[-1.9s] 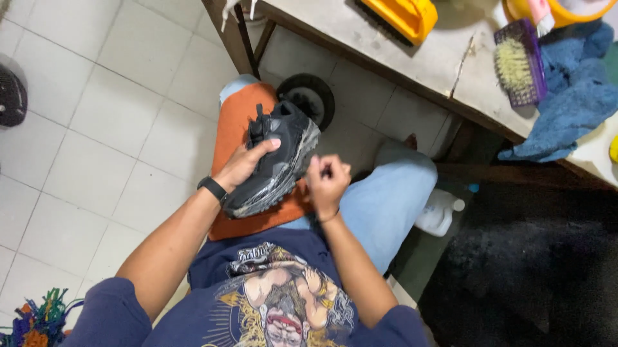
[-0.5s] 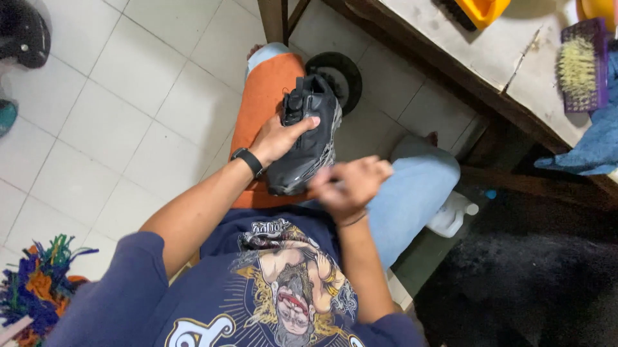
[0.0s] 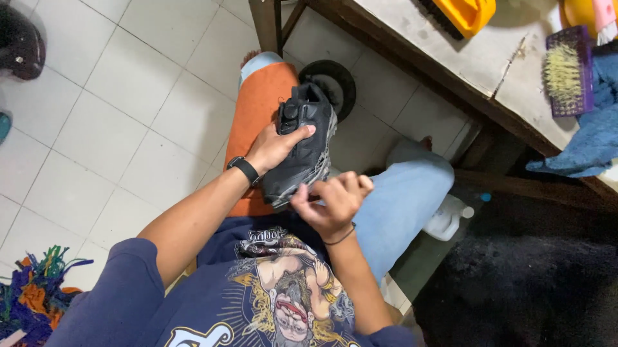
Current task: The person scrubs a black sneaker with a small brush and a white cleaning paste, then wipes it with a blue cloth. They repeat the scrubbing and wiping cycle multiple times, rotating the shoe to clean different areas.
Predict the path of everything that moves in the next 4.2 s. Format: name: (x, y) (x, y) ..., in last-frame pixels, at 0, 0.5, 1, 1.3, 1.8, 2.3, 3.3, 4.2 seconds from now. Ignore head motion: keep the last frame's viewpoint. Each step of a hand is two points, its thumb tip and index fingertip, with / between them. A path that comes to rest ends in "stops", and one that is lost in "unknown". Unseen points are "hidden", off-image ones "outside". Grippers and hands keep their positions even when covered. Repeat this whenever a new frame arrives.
black sneaker: (302, 147) (301, 148) (289, 155) (284, 155) (284, 156) (283, 153) (285, 151) (289, 150)
small black brush: (311, 198) (340, 176) (362, 138) (359, 132) (351, 130) (346, 139) (359, 140) (344, 158)
left hand: (321, 129)/(303, 123) (315, 129)/(304, 128) (302, 134)/(296, 137) (297, 136)/(294, 135) (297, 136)/(294, 136) (296, 135)/(293, 135) (295, 130)/(292, 129) (299, 129)/(295, 131)
right hand: (305, 184)/(314, 196) (333, 161)/(338, 176) (361, 125)/(367, 136) (354, 120)/(359, 130) (346, 120)/(351, 129) (337, 128)/(346, 138) (359, 130)/(362, 142) (341, 144)/(345, 158)

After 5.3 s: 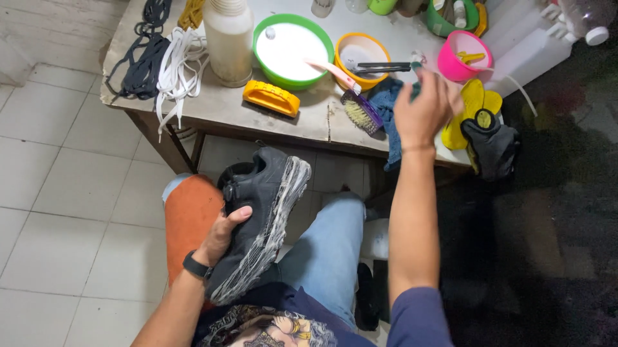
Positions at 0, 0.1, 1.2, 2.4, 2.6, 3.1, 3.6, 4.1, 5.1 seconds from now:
black sneaker: (259, 224) (255, 224) (245, 246) (241, 206) (246, 211) (246, 201) (247, 211) (262, 222) (270, 167)
blue cloth: (392, 130) (392, 130) (316, 187) (256, 239) (274, 208) (262, 243) (274, 232) (293, 262) (399, 114)
left hand: (252, 207)/(256, 195) (246, 206)/(250, 195) (248, 233)/(253, 222) (251, 185)/(237, 194) (258, 191)/(244, 194) (249, 185)/(236, 189) (255, 191)/(244, 197) (246, 227)/(254, 211) (285, 199)/(255, 151)
right hand: (406, 85)/(415, 70) (407, 116)/(424, 115) (304, 187)/(299, 178) (245, 269)/(251, 248) (275, 215)/(276, 216) (244, 277)/(257, 264) (262, 247)/(275, 247) (286, 218)/(267, 220) (409, 85)/(428, 75)

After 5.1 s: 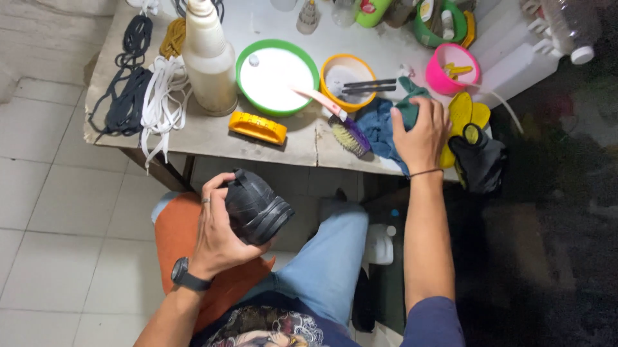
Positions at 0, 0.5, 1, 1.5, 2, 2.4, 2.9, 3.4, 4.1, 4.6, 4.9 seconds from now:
black sneaker: (255, 208) (220, 209) (223, 224) (238, 228) (248, 230) (253, 235) (243, 243) (233, 260) (232, 248) (247, 224) (248, 219)
small black brush: (369, 90) (359, 86) (376, 89) (282, 209) (281, 234) (289, 203) (280, 210) (268, 223) (271, 247) (294, 223) (283, 231)
left hand: (271, 238)/(239, 194) (249, 234)/(192, 194) (245, 249)/(218, 188) (262, 253)/(240, 199) (265, 238)/(251, 204) (269, 253)/(252, 208) (265, 269)/(243, 219) (250, 282)/(233, 236) (256, 269)/(237, 221) (258, 244)/(247, 193) (260, 240)/(248, 187)
right hand: (394, 111)/(412, 102) (368, 81)/(376, 76) (384, 101)/(385, 94) (296, 207)/(291, 205) (265, 229)/(284, 236) (290, 192)/(302, 200) (276, 199)/(290, 205) (262, 211)/(277, 216) (257, 237)/(273, 247) (283, 205)/(294, 221) (276, 218)/(289, 230)

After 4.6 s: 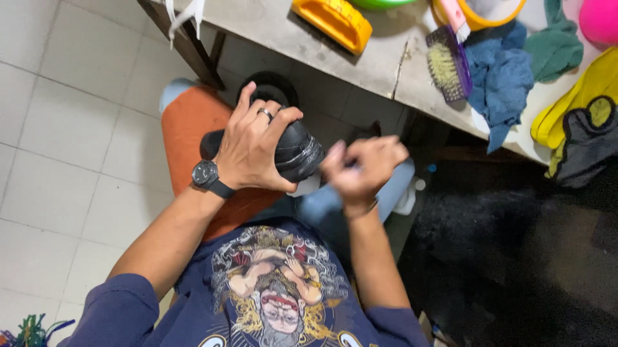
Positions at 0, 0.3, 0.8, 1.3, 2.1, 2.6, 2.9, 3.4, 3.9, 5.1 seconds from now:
black sneaker: (292, 152) (295, 146) (297, 143) (301, 145) (309, 143) (304, 150) (300, 166) (281, 179) (267, 187) (265, 189)
small black brush: (348, 166) (331, 171) (338, 168) (346, 161) (358, 145) (350, 142) (348, 163) (333, 168) (317, 170) (313, 163)
left hand: (298, 177)/(301, 113) (302, 174)/(305, 106) (306, 173)/(308, 99) (307, 175)/(310, 104) (311, 173)/(320, 105) (309, 180)/(312, 114) (308, 192)/(310, 130) (300, 207)/(287, 148) (284, 218)/(262, 162) (282, 218)/(261, 164)
right hand: (341, 140)/(349, 163) (327, 153)/(340, 173) (331, 147)/(343, 168) (342, 142)/(348, 164) (362, 129)/(368, 147) (355, 129)/(364, 145) (341, 144)/(348, 164) (317, 153)/(329, 167) (300, 157)/(310, 171) (293, 151)/(307, 164)

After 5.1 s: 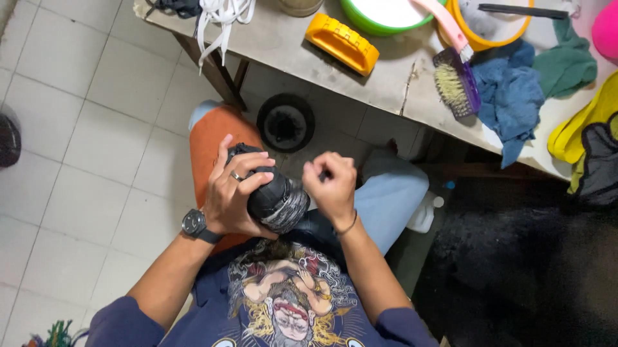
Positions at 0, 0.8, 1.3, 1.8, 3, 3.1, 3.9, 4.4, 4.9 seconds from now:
black sneaker: (276, 199) (285, 181) (284, 180) (291, 176) (315, 154) (316, 149) (312, 142) (278, 135) (265, 145)
small black brush: (323, 176) (342, 175) (337, 180) (340, 187) (355, 180) (368, 163) (349, 174) (336, 160) (331, 156)
left hand: (292, 227)/(273, 175) (305, 217)/(281, 151) (303, 210)/(278, 148) (306, 206)/(288, 143) (329, 183)/(322, 108) (326, 179)/(322, 107) (322, 175)/(314, 99) (294, 171)/(268, 96) (284, 181)/(254, 104)
right hand: (304, 165)/(317, 177) (331, 160)/(340, 176) (328, 164)/(334, 179) (323, 168)/(336, 186) (349, 161)/(357, 179) (375, 150)/(381, 167) (346, 155)/(354, 176) (325, 135)/(333, 159) (320, 132)/(329, 153)

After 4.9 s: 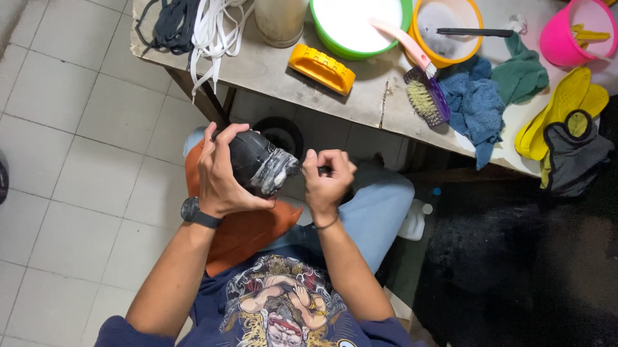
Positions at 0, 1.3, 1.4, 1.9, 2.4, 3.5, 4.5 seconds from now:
black sneaker: (259, 164) (258, 206) (260, 210) (261, 210) (263, 213) (305, 183) (298, 157)
small black brush: (321, 171) (316, 204) (318, 197) (312, 210) (308, 199) (342, 191) (351, 174)
left hand: (278, 197)/(247, 127) (278, 238)/(253, 172) (281, 247)/(258, 178) (283, 248)/(259, 184) (283, 250)/(262, 187) (320, 212)/(310, 163) (317, 190)/(287, 135)
right hand: (309, 150)/(318, 169) (302, 188)/(314, 202) (301, 185)/(314, 196) (294, 200)/(308, 214) (291, 192)/(301, 203) (341, 176)/(347, 191) (352, 159)/(355, 177)

